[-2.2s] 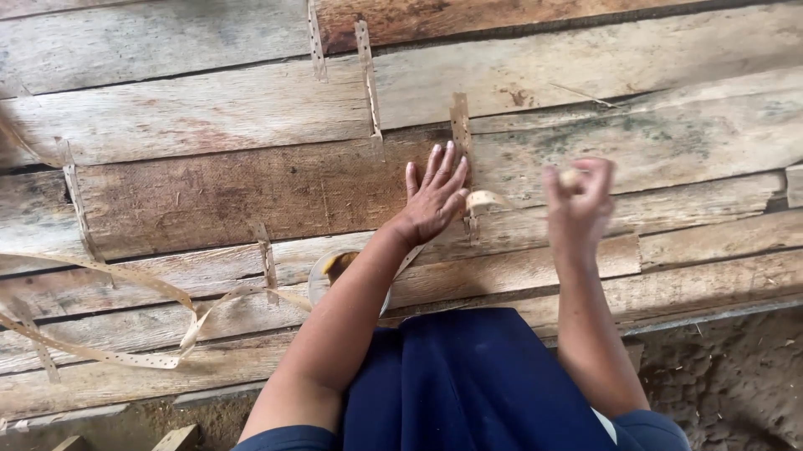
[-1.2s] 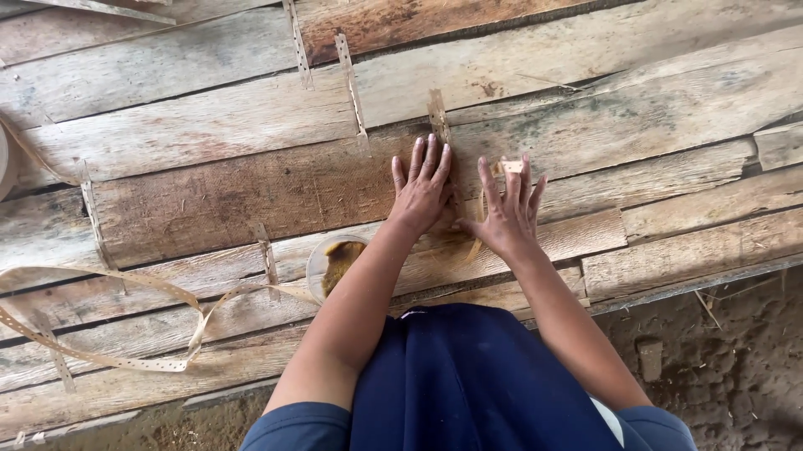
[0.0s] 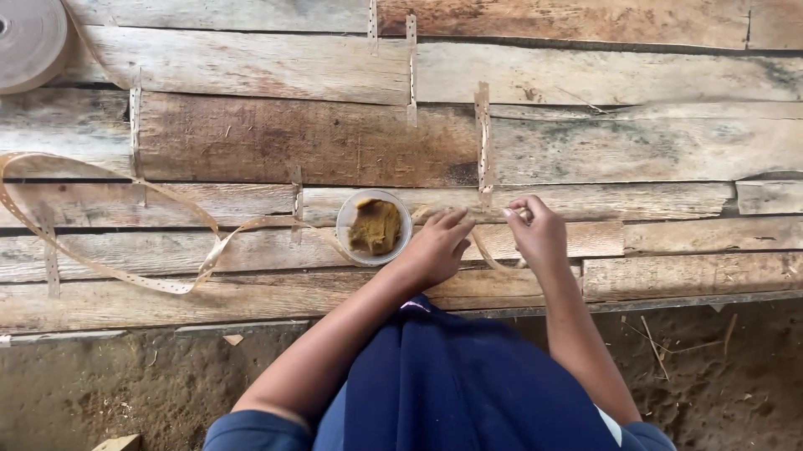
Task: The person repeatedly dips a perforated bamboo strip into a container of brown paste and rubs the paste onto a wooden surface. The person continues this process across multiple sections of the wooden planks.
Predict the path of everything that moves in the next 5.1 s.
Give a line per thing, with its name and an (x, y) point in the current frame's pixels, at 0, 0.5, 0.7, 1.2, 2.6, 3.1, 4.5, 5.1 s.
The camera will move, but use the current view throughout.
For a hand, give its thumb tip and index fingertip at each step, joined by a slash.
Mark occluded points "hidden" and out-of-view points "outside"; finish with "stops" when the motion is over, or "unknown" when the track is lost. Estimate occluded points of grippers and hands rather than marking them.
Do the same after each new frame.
clear plastic cup of brown paste: (374, 227) (374, 227) (374, 227) (374, 227) (508, 187) stops
long perforated tan strip: (232, 234) (251, 227) (258, 225) (273, 208) (259, 228) (271, 223) (321, 237) (315, 235)
left hand: (467, 243)/(474, 222) (501, 182)/(503, 143) (548, 161)/(552, 133) (545, 161)/(553, 128) (478, 183)/(474, 163) (455, 246)/(456, 228) (503, 245)/(505, 262) (507, 205)/(507, 222)
right hand: (505, 216)/(509, 210) (516, 247)/(514, 247) (507, 288)/(500, 276) (512, 252)/(509, 251) (520, 282)/(512, 271) (524, 255)/(530, 229) (645, 172)/(652, 137) (624, 174)/(624, 114)

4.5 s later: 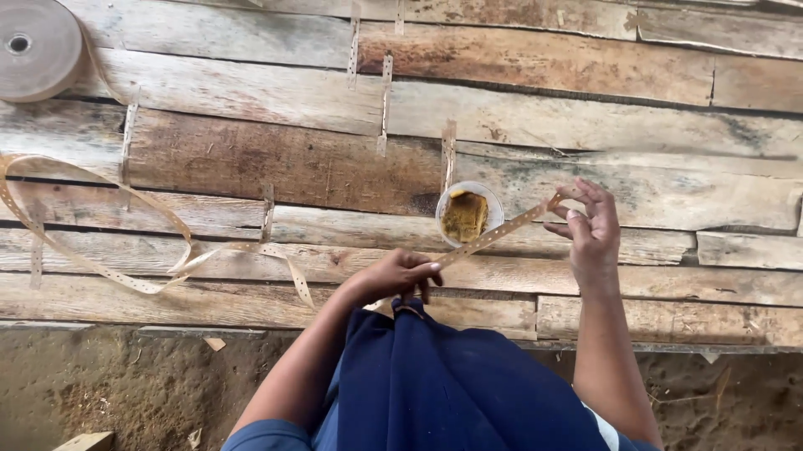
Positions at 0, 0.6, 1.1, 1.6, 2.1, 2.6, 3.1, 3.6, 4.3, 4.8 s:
long perforated tan strip: (263, 249) (271, 246) (270, 245) (196, 245) (259, 253) (295, 257) (348, 263) (357, 263) (354, 259) (363, 261)
left hand: (439, 271)/(440, 288) (452, 233)/(453, 250) (443, 225)/(445, 241) (423, 233)/(428, 273) (459, 328)/(475, 307) (486, 349)/(491, 344) (526, 282)/(534, 258) (530, 281)/(537, 270) (542, 323)/(552, 291) (534, 313)/(546, 292)
right hand: (573, 214)/(580, 182) (575, 213)/(573, 157) (461, 253)/(443, 214) (463, 255)/(447, 225) (480, 229)/(485, 193) (594, 266)/(587, 258) (597, 345)/(593, 346) (549, 316)/(543, 319) (541, 307)/(537, 314) (544, 330)/(537, 335)

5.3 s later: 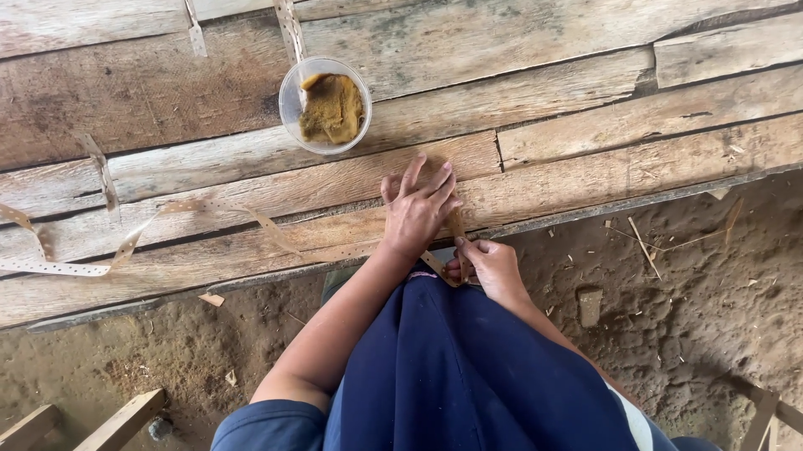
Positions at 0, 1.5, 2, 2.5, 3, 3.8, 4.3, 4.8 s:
long perforated tan strip: (194, 205) (261, 216) (240, 250) (243, 247) (244, 246) (228, 267) (196, 298) (143, 293)
left hand: (459, 201)/(453, 177) (464, 237)/(454, 179) (451, 235)/(447, 171) (458, 235)/(441, 168) (457, 236)/(443, 168) (482, 216)/(481, 200) (341, 265)/(334, 267) (233, 271)/(217, 235)
right hand: (454, 239)/(453, 254) (494, 215)/(490, 216) (447, 204)/(494, 175) (436, 176)/(490, 148) (459, 204)/(482, 170) (473, 225)/(471, 209) (379, 247)/(369, 240) (280, 239)/(284, 203)

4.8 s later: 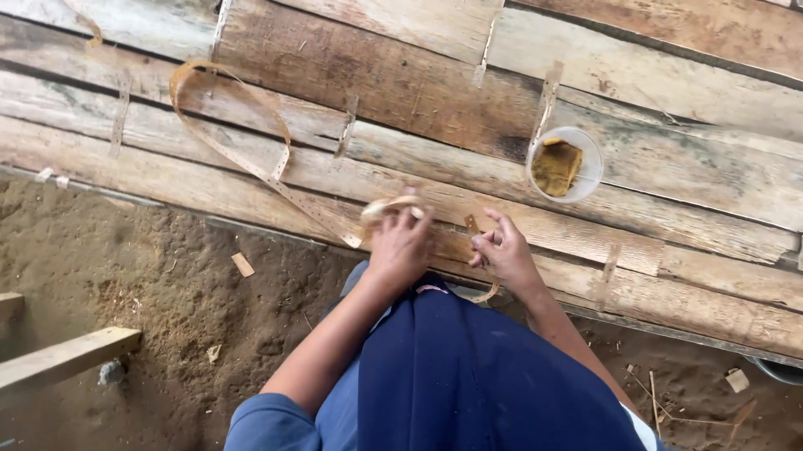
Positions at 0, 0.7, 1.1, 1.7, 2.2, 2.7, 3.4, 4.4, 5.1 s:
long perforated tan strip: (339, 229) (275, 179) (279, 175) (280, 176) (282, 174) (280, 181) (271, 174) (343, 214) (364, 240)
left hand: (432, 247)/(433, 212) (350, 207)/(341, 174) (341, 203)/(359, 179) (355, 219)/(373, 191) (364, 230)/(382, 212) (364, 231)/(380, 215) (391, 156)/(395, 126) (538, 194)/(533, 210) (558, 163)/(557, 182)
right hand: (474, 240)/(484, 213) (404, 220)/(415, 215) (367, 210)/(367, 202) (369, 209)/(382, 202) (375, 223)/(386, 215) (384, 240)/(386, 224) (413, 209)/(429, 203) (725, 159)/(723, 143) (557, 205)/(536, 167)

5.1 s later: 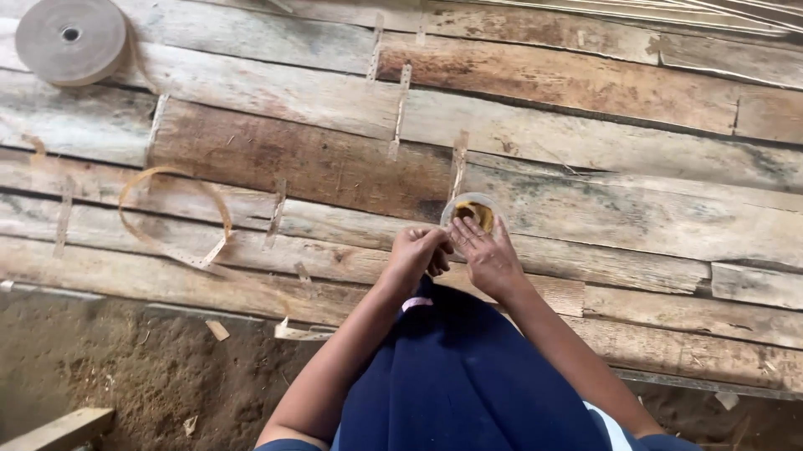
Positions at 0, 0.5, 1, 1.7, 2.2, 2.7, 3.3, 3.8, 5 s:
long perforated tan strip: (284, 319) (268, 302) (364, 297) (388, 316) (405, 311) (417, 308) (439, 312) (412, 312) (425, 312)
left hand: (449, 233)/(452, 249) (398, 265)/(412, 267) (476, 364)/(498, 337) (574, 307)/(583, 275) (575, 310)/(598, 279) (586, 304)/(605, 280) (583, 305)/(602, 280) (581, 308)/(599, 281) (580, 308)/(606, 288)
right hand: (476, 260)/(450, 228) (450, 250)/(443, 215) (577, 270)/(603, 242) (622, 334)/(612, 337) (591, 307)/(581, 311) (594, 309)/(585, 313) (605, 336)/(603, 343) (602, 315)/(617, 291) (610, 310)/(627, 289)

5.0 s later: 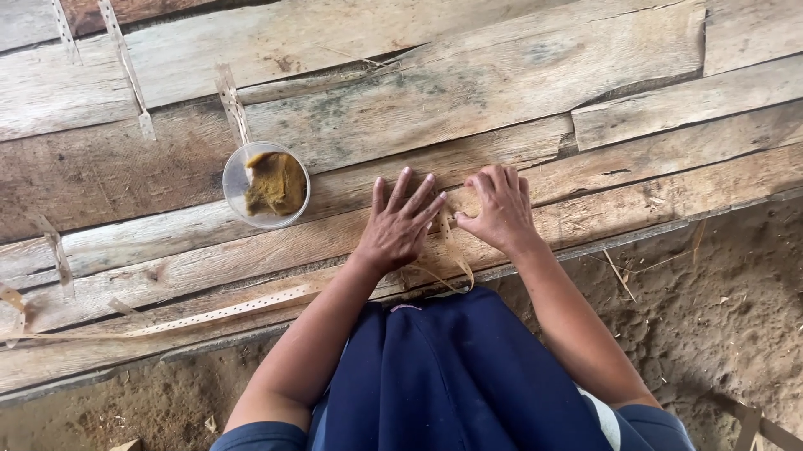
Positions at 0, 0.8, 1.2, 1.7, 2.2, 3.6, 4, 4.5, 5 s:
long perforated tan strip: (245, 307) (246, 308) (244, 309) (243, 310) (238, 311) (230, 325) (226, 324) (210, 324) (219, 328)
left hand: (429, 227)/(447, 195) (431, 227)/(446, 197) (444, 213)/(444, 193) (447, 226)/(447, 192) (455, 250)/(446, 193) (454, 253)/(432, 184) (510, 181)/(513, 136) (498, 166)/(507, 127) (513, 199)/(524, 160)
right hand: (465, 214)/(471, 186) (455, 247)/(464, 246) (446, 255)/(453, 257) (450, 254)/(460, 252) (450, 258)/(462, 251) (442, 226)/(473, 180) (519, 229)/(538, 218) (526, 264)/(544, 252) (522, 268)/(544, 248)

